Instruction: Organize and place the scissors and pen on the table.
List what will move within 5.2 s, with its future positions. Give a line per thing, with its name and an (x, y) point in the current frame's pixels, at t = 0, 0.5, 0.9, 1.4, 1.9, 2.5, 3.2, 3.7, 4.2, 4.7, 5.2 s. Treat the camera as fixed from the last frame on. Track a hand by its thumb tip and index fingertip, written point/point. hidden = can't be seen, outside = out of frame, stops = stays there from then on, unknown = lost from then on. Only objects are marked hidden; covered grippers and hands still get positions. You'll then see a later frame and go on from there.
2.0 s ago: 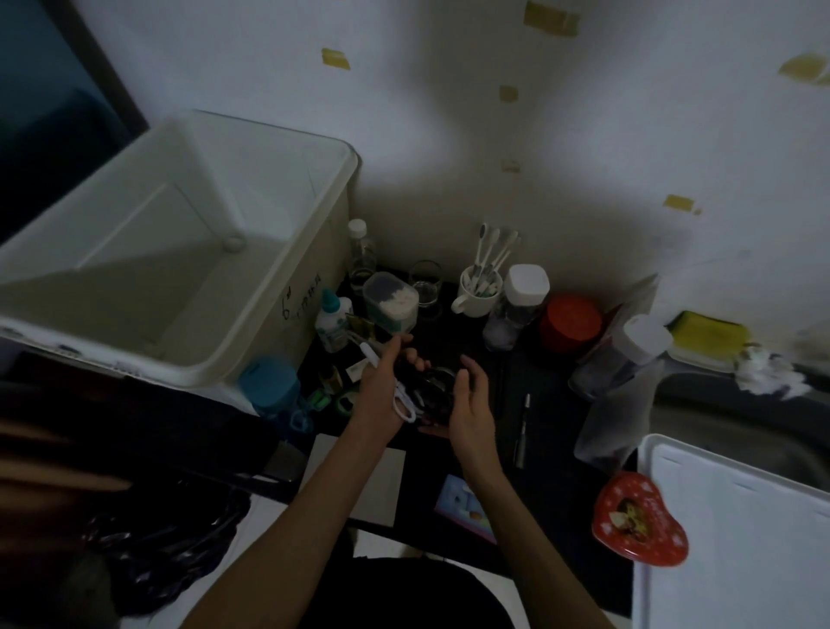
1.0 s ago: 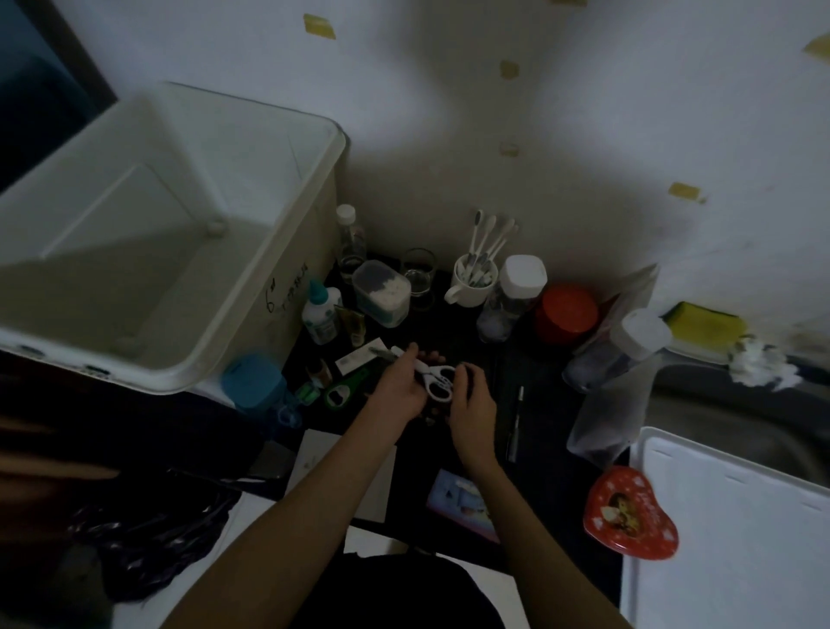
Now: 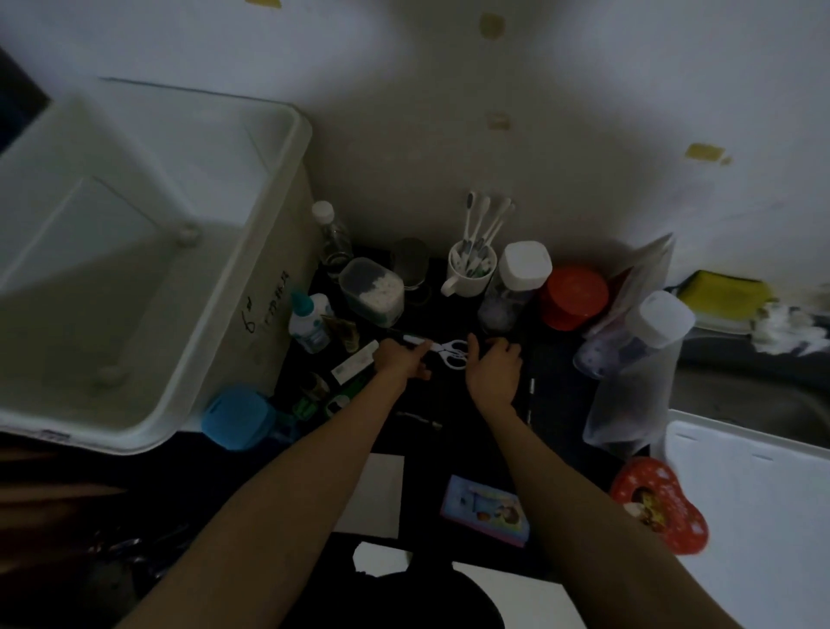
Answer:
bunch of black pens: (418, 419) (418, 419) (443, 429) (496, 432) (499, 435) (448, 452) (419, 463) (380, 471) (397, 420) (406, 417) (411, 426)
left hand: (430, 341)/(416, 349) (364, 410)/(359, 393) (392, 420)/(398, 403) (423, 409)/(421, 409) (431, 411)/(433, 411) (440, 412)/(451, 434) (421, 407)/(430, 429) (394, 414)/(402, 434) (426, 378)/(430, 390) (415, 346)/(420, 359) (430, 362)/(442, 374)
right hand: (472, 337)/(491, 349) (430, 413)/(436, 395) (458, 428)/(453, 422) (481, 437)/(483, 429) (487, 435)/(482, 425) (452, 459)/(456, 452) (443, 438)/(449, 431) (512, 387)/(534, 385) (505, 388)/(515, 389) (479, 388)/(487, 372) (478, 366)/(469, 358)

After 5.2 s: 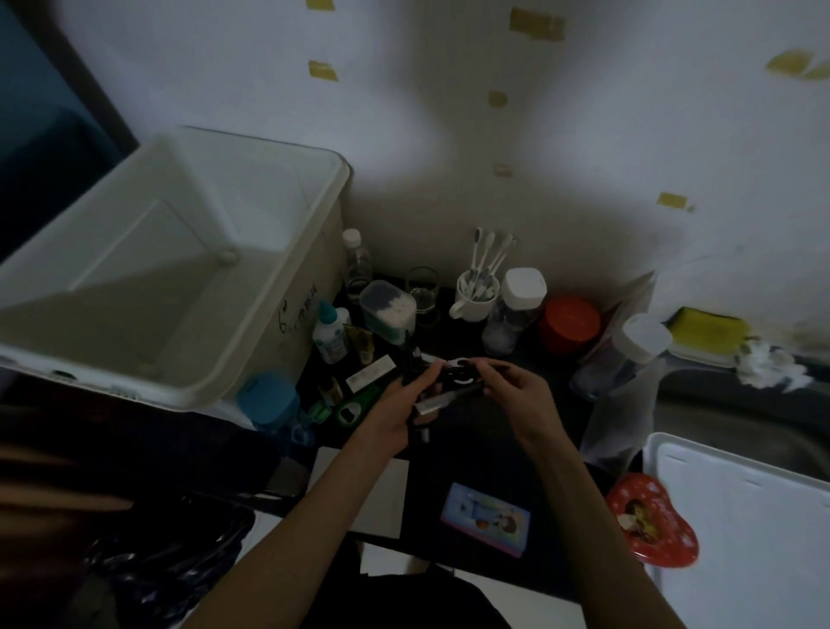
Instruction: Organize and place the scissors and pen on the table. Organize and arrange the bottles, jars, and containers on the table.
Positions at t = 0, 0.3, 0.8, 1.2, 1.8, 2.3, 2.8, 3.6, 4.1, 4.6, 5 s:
bunch of black pens: (421, 396) (412, 406) (438, 410) (440, 417) (430, 384) (440, 391) (432, 405) (442, 405) (437, 406) (421, 419) (421, 419)
left hand: (437, 364)/(447, 376) (431, 364)/(449, 399) (466, 408)/(463, 425) (468, 410)/(462, 426) (454, 345)/(438, 377) (463, 343)/(453, 369) (421, 377)/(425, 392) (428, 407)/(417, 396) (398, 411)/(389, 393) (344, 411)/(338, 367) (344, 392)/(335, 359)
right hand: (480, 367)/(472, 362) (474, 374)/(465, 374) (456, 359)/(468, 333) (452, 359)/(439, 355) (491, 393)/(444, 404) (447, 401)/(429, 393) (460, 398)/(452, 423) (459, 407)/(472, 399) (462, 422)/(473, 405) (414, 405)/(412, 394) (380, 398)/(368, 373)

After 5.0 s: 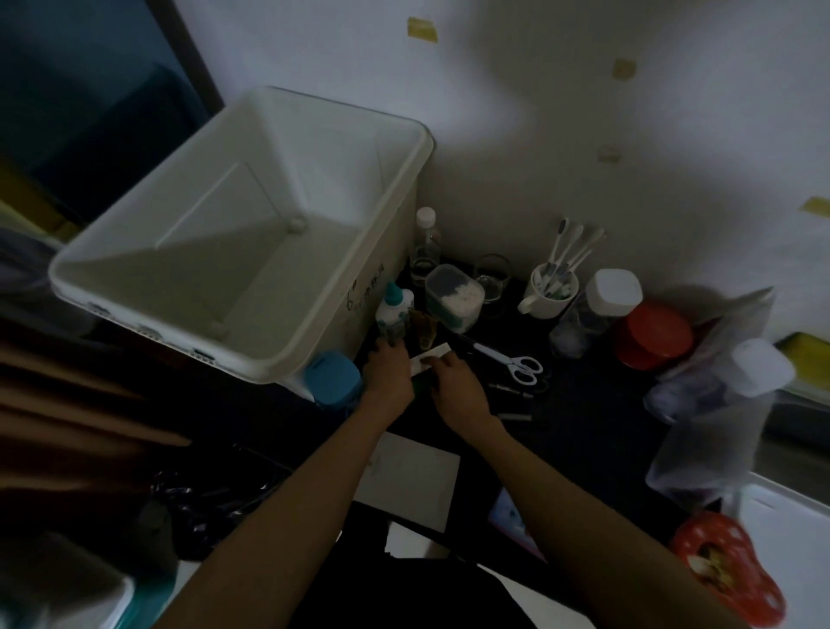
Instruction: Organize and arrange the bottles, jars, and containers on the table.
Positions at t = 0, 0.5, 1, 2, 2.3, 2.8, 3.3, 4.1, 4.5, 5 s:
clear drinking glass: (490, 279) (490, 279) (490, 279) (490, 279) (490, 279) (490, 279) (493, 281) (529, 262) (527, 292) (563, 277)
left hand: (401, 377)/(396, 342) (404, 394)/(410, 378) (422, 410)/(417, 379) (407, 288)/(408, 271) (399, 296)/(404, 294) (435, 244)/(442, 233) (501, 298)/(504, 264) (536, 278)/(549, 238) (536, 307)/(546, 271) (564, 292)/(590, 247)
right hand: (436, 387)/(426, 359) (450, 383)/(447, 362) (435, 381)/(435, 371) (429, 332)/(434, 314) (432, 322)/(431, 321) (466, 309)/(469, 301) (540, 356)/(541, 353) (624, 316)/(636, 291) (597, 313)/(606, 293) (680, 271)/(699, 217)

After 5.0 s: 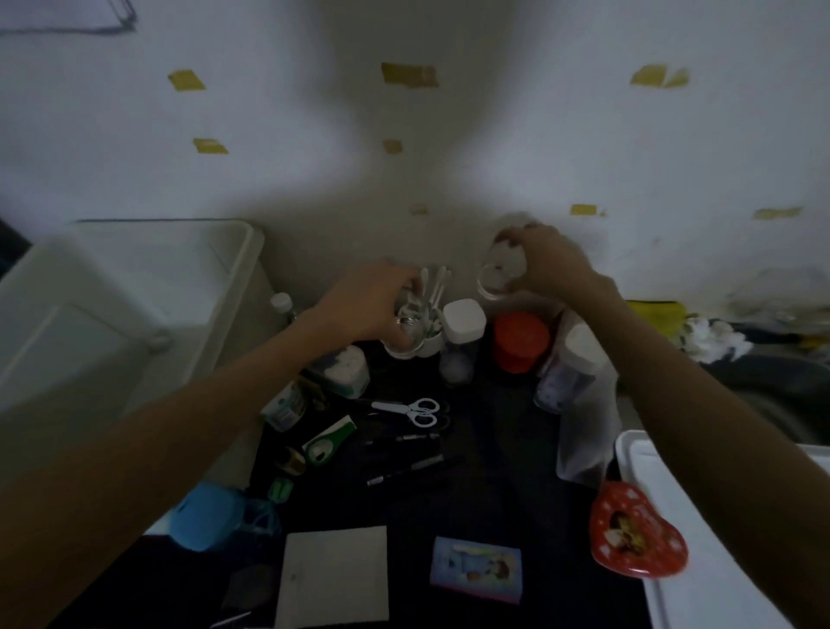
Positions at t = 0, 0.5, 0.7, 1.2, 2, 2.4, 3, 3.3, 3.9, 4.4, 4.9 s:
clear drinking glass: (406, 327) (470, 402) (484, 409) (492, 419) stops
clear drinking glass: (502, 268) (523, 410) (530, 422) (525, 428) (530, 432) stops
clear bottle with white square lid: (569, 366) (569, 366) (569, 366) (569, 366) (553, 363) (495, 347) stops
round red container: (520, 341) (520, 341) (520, 341) (520, 341) (520, 341) (520, 341) (530, 344) (522, 344) (557, 288) (686, 482) (558, 512)
left hand: (407, 342)/(416, 295) (476, 422)/(478, 380) (488, 428)/(493, 384) (497, 446)/(503, 390) (473, 337)/(468, 298) (464, 338)/(461, 299) (499, 311)/(494, 280) (494, 311)/(486, 301) (573, 519)/(567, 479) (640, 581)/(625, 490) (484, 532)/(499, 516)
right hand: (500, 290)/(499, 242) (526, 418)/(532, 384) (528, 433)/(536, 405) (525, 446)/(539, 405) (557, 364)/(566, 324) (498, 346)/(505, 312) (544, 378)/(547, 344) (527, 365)/(518, 313) (564, 323)/(576, 250) (680, 536)/(706, 439) (552, 561)/(569, 467)

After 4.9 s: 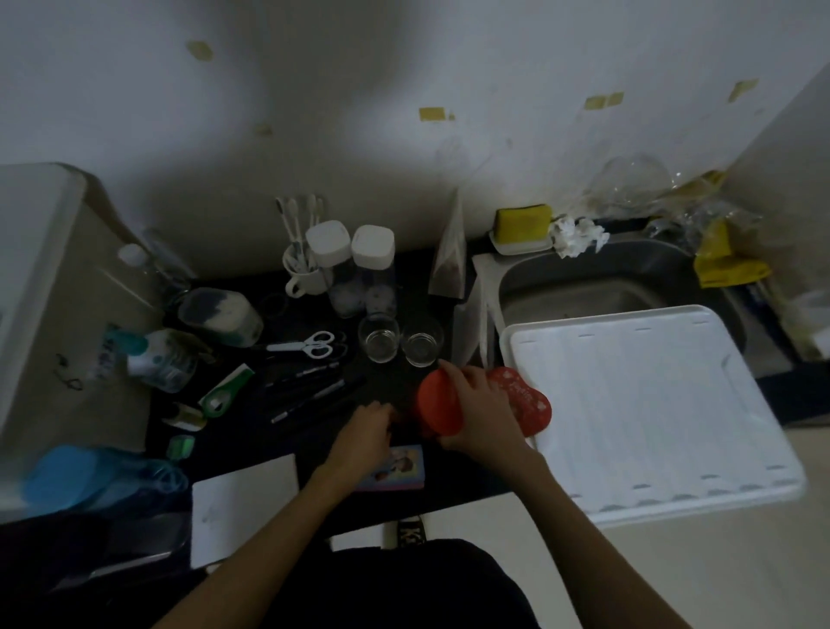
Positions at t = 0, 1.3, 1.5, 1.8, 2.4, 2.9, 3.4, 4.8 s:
blue water bottle: (97, 480) (97, 480) (95, 472) (105, 466) (289, 156) (414, 153) (406, 225) (403, 219)
dark bottle with black lid: (123, 547) (123, 547) (102, 545) (98, 538) (210, 217) (363, 155) (369, 210) (357, 216)
translucent plastic pouch: (472, 324) (472, 324) (472, 324) (472, 324) (472, 324) (472, 324) (472, 324) (492, 277)
translucent pouch with dark contents: (450, 255) (450, 255) (450, 255) (450, 255) (450, 255) (450, 255) (450, 255) (457, 240)
left hand: (383, 436)/(397, 420) (67, 544)/outside (106, 567)/(9, 546) (96, 569)/(38, 535) (204, 247)/(159, 177) (364, 167)/(364, 112) (365, 226)/(367, 196) (461, 234)/(469, 206)
right hand: (436, 441)/(445, 360) (131, 490)/(120, 422) (105, 506)/(72, 426) (98, 498)/(83, 445) (273, 173)/(298, 77) (408, 163)/(419, 104) (396, 237)/(409, 197) (508, 255)/(513, 265)

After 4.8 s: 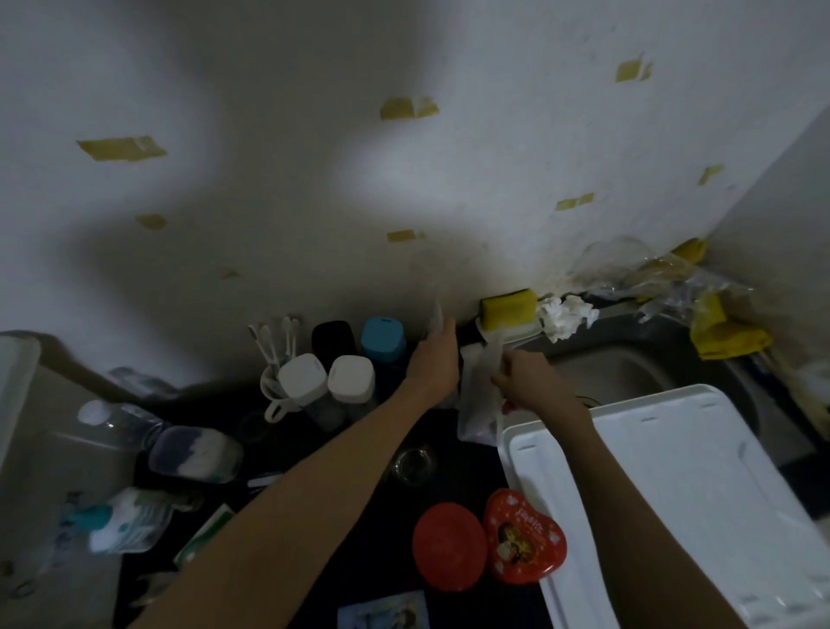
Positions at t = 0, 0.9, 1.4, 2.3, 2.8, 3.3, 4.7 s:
small clear bottle with white cap: (123, 424) (123, 424) (123, 424) (123, 424) (124, 428) (183, 388) (254, 453)
white bottle with teal cap: (126, 521) (126, 521) (125, 515) (124, 503) (126, 511) (127, 518) (127, 518)
translucent pouch with dark contents: (441, 350) (441, 379) stops
left hand: (444, 352)/(449, 319) (248, 454)/(232, 459) (96, 538)/(58, 508) (81, 507)/(45, 497) (75, 541)/(64, 519) (114, 556)/(110, 547) outside
right hand: (495, 372)/(502, 380) (335, 403)/(359, 427) (146, 507)/(161, 483) (146, 541)/(139, 536) (100, 426)/(102, 400) (135, 375)/(153, 344) outside/(291, 626)

